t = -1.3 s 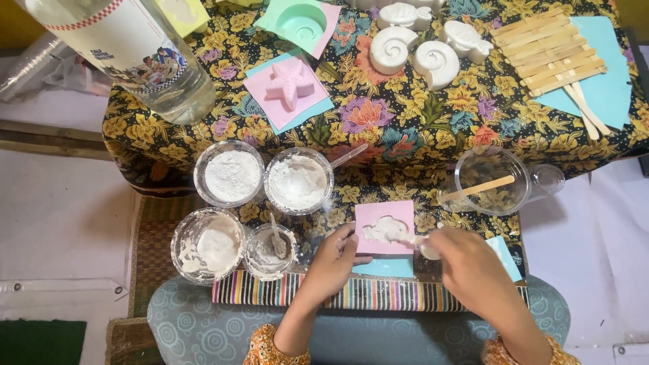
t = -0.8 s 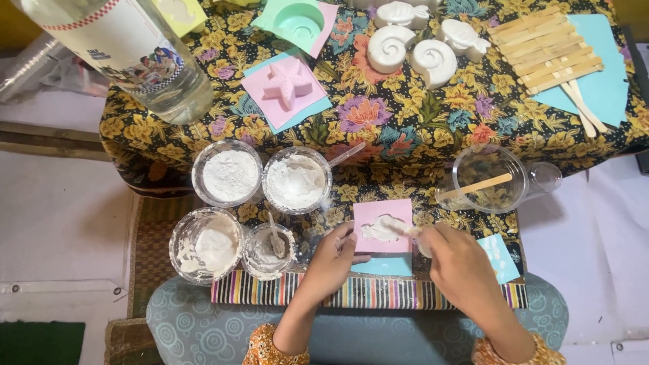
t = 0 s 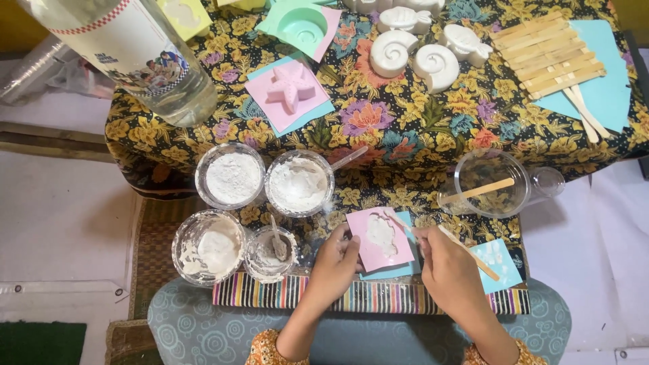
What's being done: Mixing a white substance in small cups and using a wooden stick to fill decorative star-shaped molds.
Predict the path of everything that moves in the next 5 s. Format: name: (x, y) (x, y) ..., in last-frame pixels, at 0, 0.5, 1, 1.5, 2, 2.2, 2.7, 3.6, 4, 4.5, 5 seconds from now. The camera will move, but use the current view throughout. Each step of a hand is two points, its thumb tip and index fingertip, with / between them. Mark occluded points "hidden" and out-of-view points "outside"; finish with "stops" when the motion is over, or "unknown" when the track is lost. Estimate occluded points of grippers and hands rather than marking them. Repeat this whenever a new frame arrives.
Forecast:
pink silicone mold with fish-shaped cavity: (379, 238) (379, 238) (377, 224) (381, 221) (366, 224) (375, 231) (391, 237) (406, 235) (436, 234) (406, 236) (405, 236)
plaster-coated wooden stick: (404, 226) (402, 234) (413, 242) (320, 236) (218, 229) stops
plain light blue paper square: (396, 260) (396, 260) (396, 260) (396, 260) (396, 260) (396, 260) (396, 260) (375, 233) (410, 236) (396, 234) (393, 230)
left hand: (357, 239)/(349, 222) (356, 240)/(358, 224) (355, 234)/(358, 220) (342, 241)/(340, 227) (351, 233)/(349, 233) (354, 235)/(352, 241) (378, 241)/(385, 227) (362, 249)/(358, 258) (404, 260)/(405, 265) (364, 251)/(396, 228) (416, 267)/(399, 241)
right hand: (422, 245)/(419, 237) (434, 256)/(418, 246) (430, 260)/(423, 244) (271, 248)/(250, 252) (357, 261)/(362, 256) (417, 250)/(418, 233) (427, 226)/(396, 215) (441, 239)/(414, 217) (444, 264)/(473, 229) (427, 266)/(420, 244) (421, 259)/(411, 235)

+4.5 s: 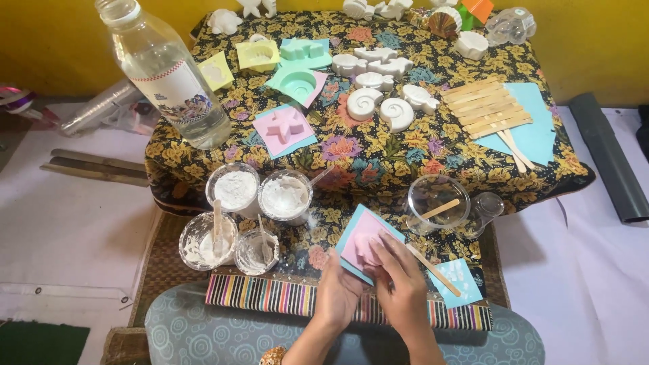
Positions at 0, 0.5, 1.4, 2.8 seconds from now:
pink silicone mold with fish-shaped cavity: (370, 243) (371, 244) (259, 83) (244, 103)
plain light blue paper square: (359, 237) (358, 236) (252, 92) (246, 109)
left hand: (331, 250)/(362, 235) (369, 261)/(362, 244) (344, 257)/(340, 250) (334, 250)/(341, 257)
right hand: (384, 265)/(374, 242) (380, 261)/(377, 245) (257, 71)/(255, 77) (293, 29)/(324, 36)

